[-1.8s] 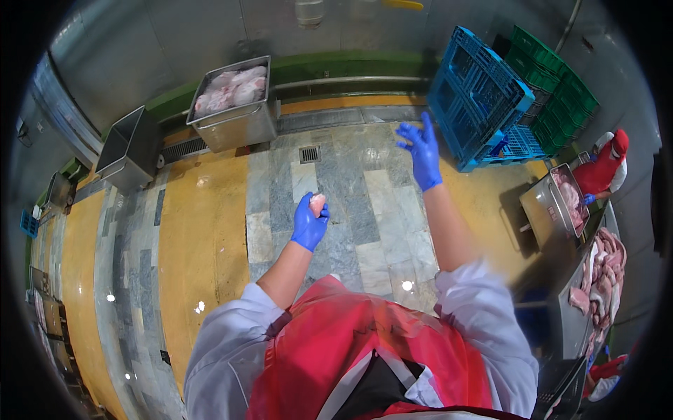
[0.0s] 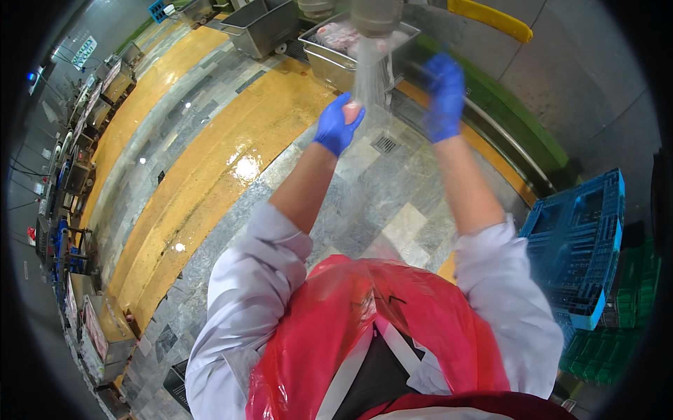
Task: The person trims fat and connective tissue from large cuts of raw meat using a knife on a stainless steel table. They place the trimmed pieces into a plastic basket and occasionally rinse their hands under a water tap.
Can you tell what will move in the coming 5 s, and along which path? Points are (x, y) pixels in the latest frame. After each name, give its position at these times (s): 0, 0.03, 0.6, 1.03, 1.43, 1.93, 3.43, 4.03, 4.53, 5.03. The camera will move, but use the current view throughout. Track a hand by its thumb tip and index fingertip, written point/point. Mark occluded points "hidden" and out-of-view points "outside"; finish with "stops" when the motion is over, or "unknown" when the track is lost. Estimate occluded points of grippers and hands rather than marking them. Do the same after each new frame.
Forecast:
small pink meat scrap: (351, 110) (352, 111) hidden hidden hidden hidden (282, 134) (237, 234) (163, 249) (122, 260)
yellow tap lever: (492, 18) (492, 18) (492, 18) (492, 18) (492, 18) (492, 18) (501, 28) (493, 39) hidden hidden
left hand: (346, 98)/(350, 97) (352, 99)/(355, 99) (359, 108)/(363, 110) (356, 106)/(357, 104) (371, 108)/(374, 109) (371, 104)/(373, 104) (283, 132)/(276, 134) (242, 235)/(244, 233) (163, 255)/(145, 244) (137, 333)/(133, 341)
right hand: (441, 66)/(435, 58) (422, 79)/(416, 74) (364, 105)/(350, 105) (354, 105)/(350, 106) (371, 100)/(356, 100) (375, 100)/(375, 95) (472, 15)/(470, 1) (350, 158)/(340, 153) (163, 235)/(160, 242) (117, 260)/(116, 259)

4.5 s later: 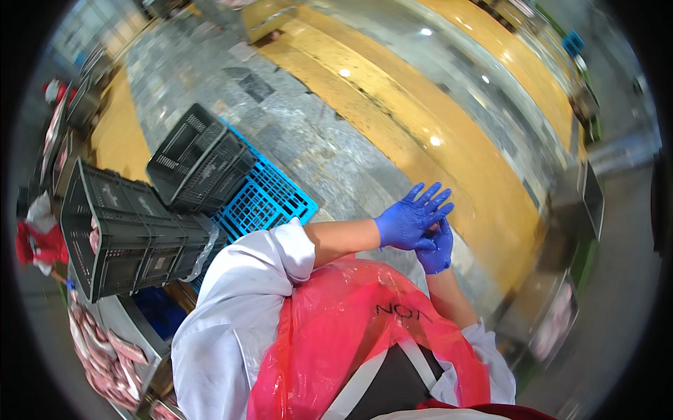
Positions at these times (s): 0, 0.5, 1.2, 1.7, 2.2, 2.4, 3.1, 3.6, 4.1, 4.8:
small pink meat scrap: (433, 227) (377, 74) (236, 38) (170, 56) (130, 73) (131, 78) (94, 126) (55, 183) (53, 223) hidden
left hand: (434, 246)/(448, 207) (267, 93)/(252, 81) (185, 69)/(181, 73) (145, 107)/(144, 117) (157, 129)/(163, 135) (132, 141)/(137, 148) (92, 181)/(96, 185) (66, 209)/(69, 209) (52, 225)/(52, 223) (69, 267)/(70, 269)
right hand: (446, 214)/(435, 204) (376, 65)/(374, 61) (232, 36)/(231, 37) (207, 43)/(207, 43) (126, 75)/(128, 76) (127, 83)/(129, 83) (92, 130)/(93, 131) (53, 183)/(55, 186) (39, 204)/(38, 206) (31, 198)/(30, 197)

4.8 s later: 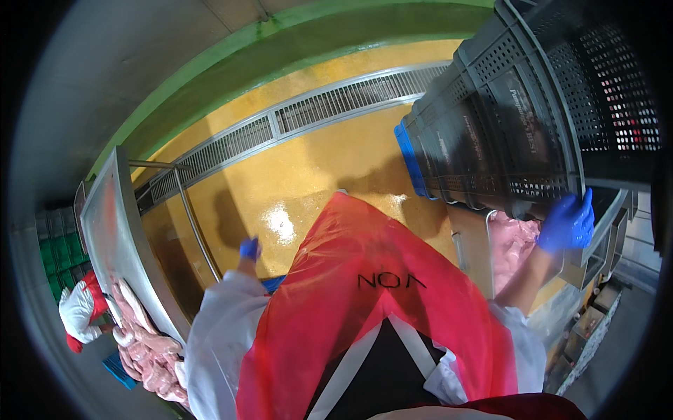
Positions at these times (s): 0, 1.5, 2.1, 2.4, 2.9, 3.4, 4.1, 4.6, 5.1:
small pink meat scrap: hidden (360, 1) outside (565, 13) hidden hidden hidden hidden hidden
black-handled knife: hidden (569, 72) (569, 72) (569, 72) (566, 68) (589, 112) (579, 103) (585, 110) (587, 108)
left hand: (260, 239)/(256, 245) outside outside (563, 5)/(563, 8) (609, 72)/(611, 73) (584, 97)/(587, 108) (577, 124)/(576, 128) (582, 123)/(580, 122) (584, 125)/(582, 124)
right hand: (575, 192)/(589, 186) (433, 84)/(432, 86) (483, 84)/(482, 87) (549, 81)/(555, 85) (547, 68)/(550, 78) (577, 116)/(575, 117) (566, 102)/(564, 101) (578, 112)/(576, 127) (576, 102)/(578, 118)

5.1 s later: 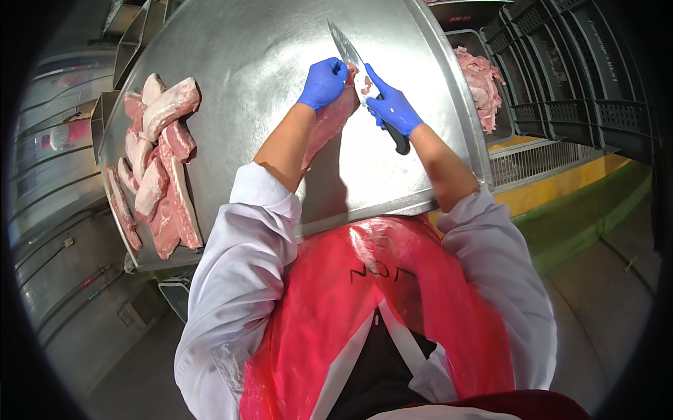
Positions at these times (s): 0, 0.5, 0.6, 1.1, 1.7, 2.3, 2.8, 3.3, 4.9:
black-handled knife: (367, 86) (381, 113) (389, 131) (363, 110) (338, 127) (312, 129) (305, 182) (292, 188) (279, 239)
lean pink pork loin: (321, 131) (312, 135) (308, 138) (302, 140) (296, 146) (284, 154) (271, 177) (254, 202) hidden
long thin strip of meat trimming: hidden (343, 72) (344, 75) (329, 65) (326, 57) (331, 49) (311, 69) (279, 98) hidden
left hand: (347, 68)/(344, 73) (332, 57)/(330, 61) (329, 59)/(328, 62) (326, 49)/(326, 53) (315, 32)/(319, 36) (304, 21)/(309, 30) (263, 29)/(265, 38) (176, 75)/(180, 85) unknown
right hand: (375, 110)/(373, 77) (374, 118)/(372, 89) (385, 131)/(380, 102) (369, 119)/(360, 89) (345, 129)/(339, 98) (317, 137)/(319, 104) (315, 179)/(317, 146) (308, 182)/(312, 149) (292, 228)/(285, 195)

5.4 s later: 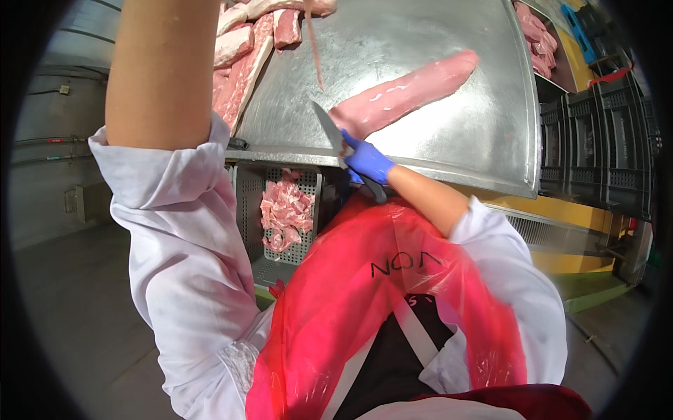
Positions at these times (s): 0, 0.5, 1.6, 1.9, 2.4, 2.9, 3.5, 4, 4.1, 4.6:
black-handled knife: (343, 150) (502, 135) (474, 134) (486, 143) (499, 76) (577, 123) (557, 213) (486, 119) (458, 91) (452, 154)
lean pink pork loin: (405, 94) (405, 94) (405, 94) (405, 94) (405, 94) (405, 94) (407, 100) (410, 106) (411, 108) (349, 102)
long thin strip of meat trimming: hidden (493, 18) (492, 117) (495, 116) (474, 110) (491, 97) (570, 112) hidden hidden hidden
short strip of meat trimming: hidden hidden (442, 139) (362, 127) (264, 205) hidden hidden hidden hidden hidden
right hand: (348, 156)/(346, 129) (501, 152)/(509, 135) (486, 148)/(476, 127) (502, 157)/(490, 137) (492, 76)/(500, 68) (572, 125)/(581, 113) (549, 222)/(560, 213) (487, 135)/(491, 116) (463, 108)/(466, 81) (468, 176)/(463, 144)

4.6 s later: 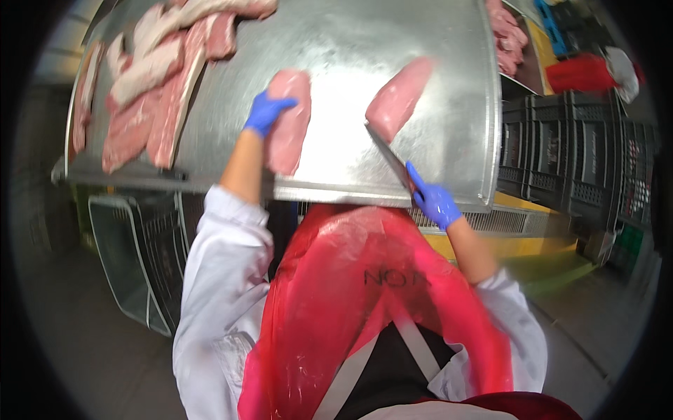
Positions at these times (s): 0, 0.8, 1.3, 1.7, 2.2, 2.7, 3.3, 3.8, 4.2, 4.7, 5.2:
black-handled knife: (402, 173) (492, 204) (494, 186) (478, 168) (466, 176) (461, 187) (477, 194) (480, 158) (431, 32) (418, 26) (418, 61)
lean pink pork loin: (288, 121) (378, 99) (529, 32) hidden hidden hidden hidden hidden hidden hidden hidden
fat-covered pork loin: (216, 9) (216, 9) (216, 9) (216, 9) (234, 4) (282, 42) (352, 38) (367, 64) (376, 66) (384, 62) (387, 65)
left hand: (296, 102)/(287, 97) (389, 109)/(368, 85) (522, 38)/(507, 35) (275, 35)/(277, 18) (253, 16)/outside (339, 76)/(350, 50) (369, 34)/(359, 27) (387, 49)/(350, 32) (392, 33)/(387, 11) (397, 37)/(393, 13) (393, 55)/(395, 30)
right hand: (419, 195)/(414, 163) (489, 224)/(501, 200) (488, 206)/(502, 184) (474, 189)/(490, 165) (452, 199)/(473, 180) (447, 205)/(469, 187) (468, 210)/(483, 192) (475, 174)/(487, 153) (432, 34)/(437, 20) (422, 29)/(419, 17) (418, 55)/(417, 48)

